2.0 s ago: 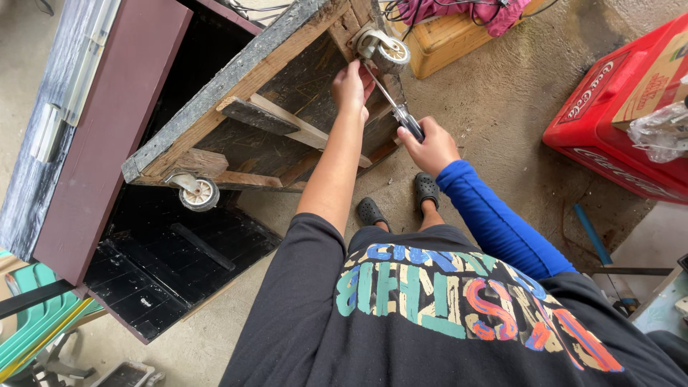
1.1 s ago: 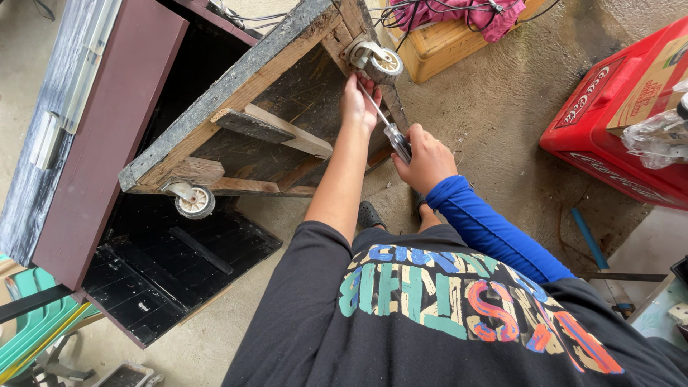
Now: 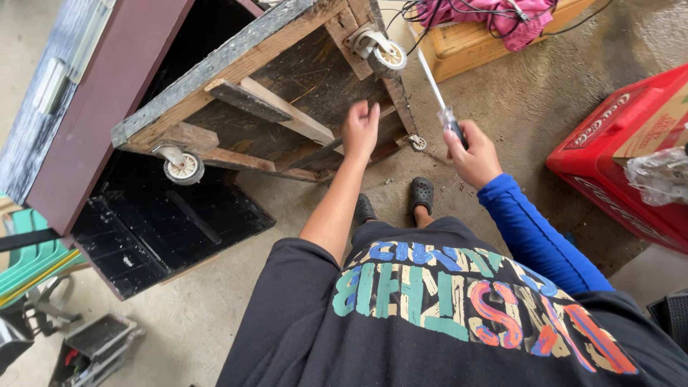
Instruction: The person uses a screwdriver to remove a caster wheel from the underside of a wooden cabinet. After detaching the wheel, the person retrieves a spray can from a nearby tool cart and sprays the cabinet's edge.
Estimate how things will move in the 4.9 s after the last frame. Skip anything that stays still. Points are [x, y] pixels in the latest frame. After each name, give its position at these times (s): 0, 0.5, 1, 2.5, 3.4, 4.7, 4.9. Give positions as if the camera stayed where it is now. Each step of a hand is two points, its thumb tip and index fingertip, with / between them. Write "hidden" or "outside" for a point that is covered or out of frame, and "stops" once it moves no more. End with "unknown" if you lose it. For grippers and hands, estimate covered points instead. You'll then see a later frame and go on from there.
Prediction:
screwdriver with clear and black handle: [446, 116] [407, 119] [431, 113] [249, 150] [221, 167] [183, 121] [185, 117]
white swivel caster wheel: [389, 57] [365, 72] [362, 62] [337, 70] [337, 70] hidden hidden
white swivel caster wheel: [183, 168] [183, 168] [183, 168] [183, 168] [160, 156] [107, 142] [85, 154]
left hand: [378, 103]/[366, 99] [397, 77]/[356, 55] [388, 76]/[352, 49] [171, 110]/[176, 112] [176, 141]/[171, 135] [187, 130]/[174, 113] [140, 90]/[129, 77]
right hand: [446, 135]/[448, 136] [411, 136]/[420, 138] [438, 127]/[442, 137] [255, 160]/[254, 161] [227, 178]/[227, 171] [178, 126]/[198, 128] [183, 123]/[199, 124]

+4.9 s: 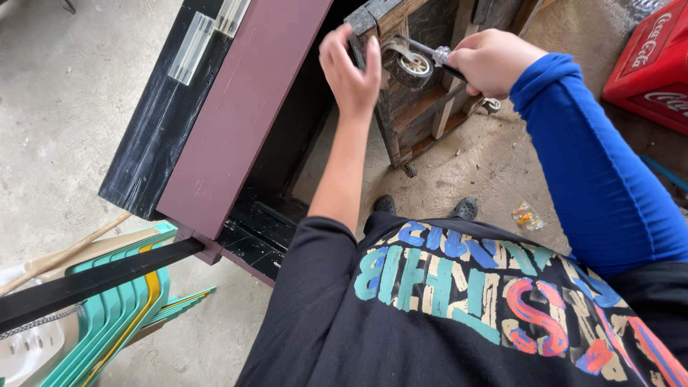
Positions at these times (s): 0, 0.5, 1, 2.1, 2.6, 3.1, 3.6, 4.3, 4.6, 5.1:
screwdriver with clear and black handle: [442, 56] [451, 68] [454, 71] [468, 72] [427, 94] [451, 100] [427, 89] [455, 105] [455, 94] [438, 85]
left hand: [376, 28]/[351, 16] [392, 37]/[367, 30] [392, 34]/[367, 28] [399, 43]/[374, 37] [388, 70]/[363, 62] [383, 70]/[361, 66] [385, 64]/[358, 62] [391, 56]/[369, 47] [391, 57]/[370, 46] [380, 55]/[359, 46]
right hand: [456, 56]/[456, 66] [451, 80]/[470, 85] [455, 84]/[474, 66] [470, 68]/[472, 91] [441, 114]/[462, 104] [447, 107]/[469, 104] [463, 119]/[471, 105] [493, 152]/[481, 122] [510, 101]/[484, 105] [477, 96]/[464, 100]

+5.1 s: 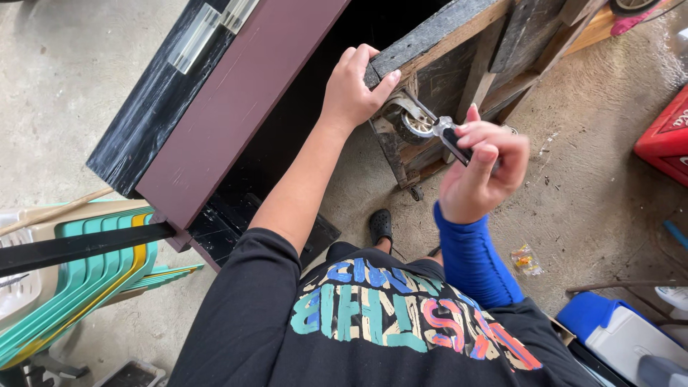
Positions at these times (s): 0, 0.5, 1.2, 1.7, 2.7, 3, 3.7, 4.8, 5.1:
screwdriver with clear and black handle: [445, 128] [443, 107] [396, 87] [381, 77] [370, 87] [358, 88] [372, 70] [392, 95] [405, 68]
left hand: [398, 75]/[378, 62] [389, 61]/[372, 50] [380, 53]/[361, 40] [365, 51]/[347, 41] [344, 50]/[329, 40] [341, 53]/[325, 40] unknown
right hand: [484, 151]/[472, 149] [508, 114]/[474, 129] [411, 124]/[412, 131] [371, 117]/[386, 128] [365, 103]/[362, 114] [346, 134]/[364, 139] [384, 100]/[381, 114] [364, 121]/[388, 124] [397, 91]/[397, 108]

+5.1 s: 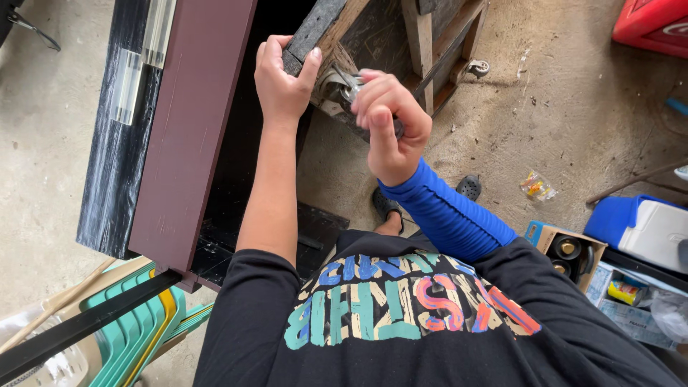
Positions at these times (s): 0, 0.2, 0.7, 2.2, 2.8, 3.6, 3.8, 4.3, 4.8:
screwdriver with clear and black handle: [356, 94] [344, 84] [361, 66] [346, 47] [363, 73] [444, 81] [446, 82] [446, 55] [429, 64]
left hand: [315, 51]/[294, 45] [316, 46]/[294, 40] [323, 23]/[300, 20] [330, 26]/[306, 23] [344, 35]/[319, 30] [379, 32]/[353, 28] [380, 30]/[354, 24] [425, 32]/[434, 24] [438, 71]/[433, 19]
right hand: [356, 124]/[363, 133] [335, 143]/[361, 139] [340, 92]/[362, 89] [342, 85]/[357, 92] [386, 105]/[402, 113] [445, 97]/[460, 64] [456, 107]/[455, 78] [462, 64]/[482, 50] [431, 82]/[466, 85]

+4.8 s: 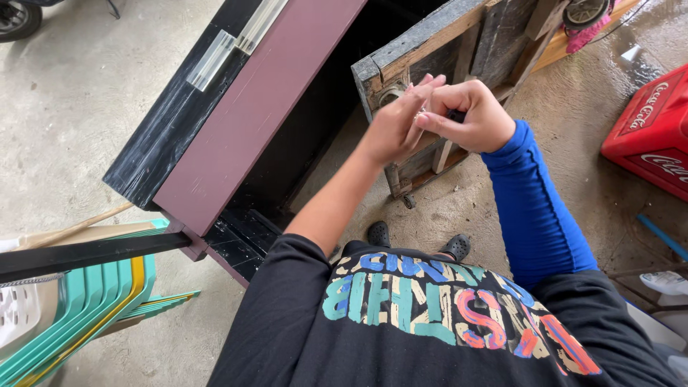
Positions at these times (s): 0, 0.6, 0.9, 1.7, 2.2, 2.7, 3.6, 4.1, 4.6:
screwdriver with clear and black handle: [427, 105] [405, 126] [419, 121] [417, 134] [428, 140] [423, 170] [393, 154] [371, 158] [362, 152]
white swivel caster wheel: hidden hidden hidden hidden [382, 127] [378, 139] [349, 144] [325, 148] [316, 144]
left hand: [433, 112]/[437, 76] [422, 116]/[420, 94] [424, 120]/[420, 105] [410, 134]/[411, 105] [424, 142]/[429, 112] [432, 179]/[424, 143] [362, 143]/[345, 141] [340, 150]/[322, 147] [332, 146]/[314, 143]
right hand: [426, 118]/[451, 127] [402, 140]/[431, 146] [410, 121]/[413, 132] [402, 136]/[410, 145] [440, 140]/[434, 153] [457, 170]/[448, 191] [427, 141]/[422, 166] [404, 148]/[397, 173] [400, 150]/[391, 174]

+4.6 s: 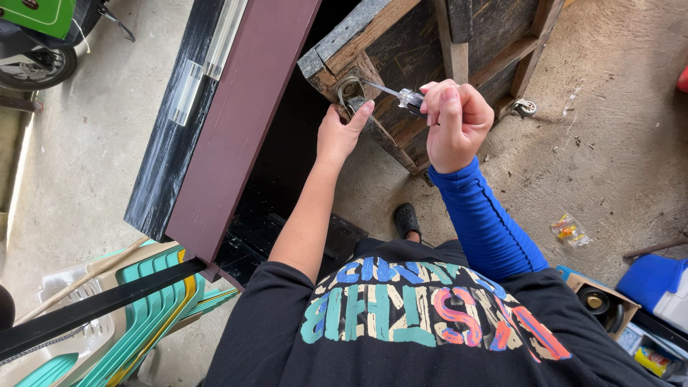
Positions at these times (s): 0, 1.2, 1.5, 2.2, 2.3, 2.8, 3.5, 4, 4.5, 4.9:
screwdriver with clear and black handle: [409, 99] [406, 87] [397, 90] [405, 41] [401, 36] [399, 41] [408, 37] [408, 39] [404, 41] [412, 35]
white swivel caster wheel: [356, 106] [373, 98] [379, 91] [392, 77] [393, 75] [390, 68] [388, 64] [387, 62] [387, 62] [391, 67]
left hand: [373, 104]/[353, 108] [391, 95]/[369, 99] [398, 90]/[374, 93] [411, 74]/[384, 79] [413, 72]/[384, 77] [413, 63]/[383, 67] [414, 56]/[382, 61] [412, 57]/[379, 63] [413, 54]/[380, 61] [398, 55]/[369, 64]
right hand: [451, 86]/[444, 116] [446, 77]/[446, 110] [419, 92]/[426, 122] [427, 4]/[435, 15] [407, 18]/[445, 10] [400, 71]/[429, 36] [408, 56]/[453, 45] [406, 61]/[458, 47] [436, 57]/[423, 42] [402, 57]/[443, 27]

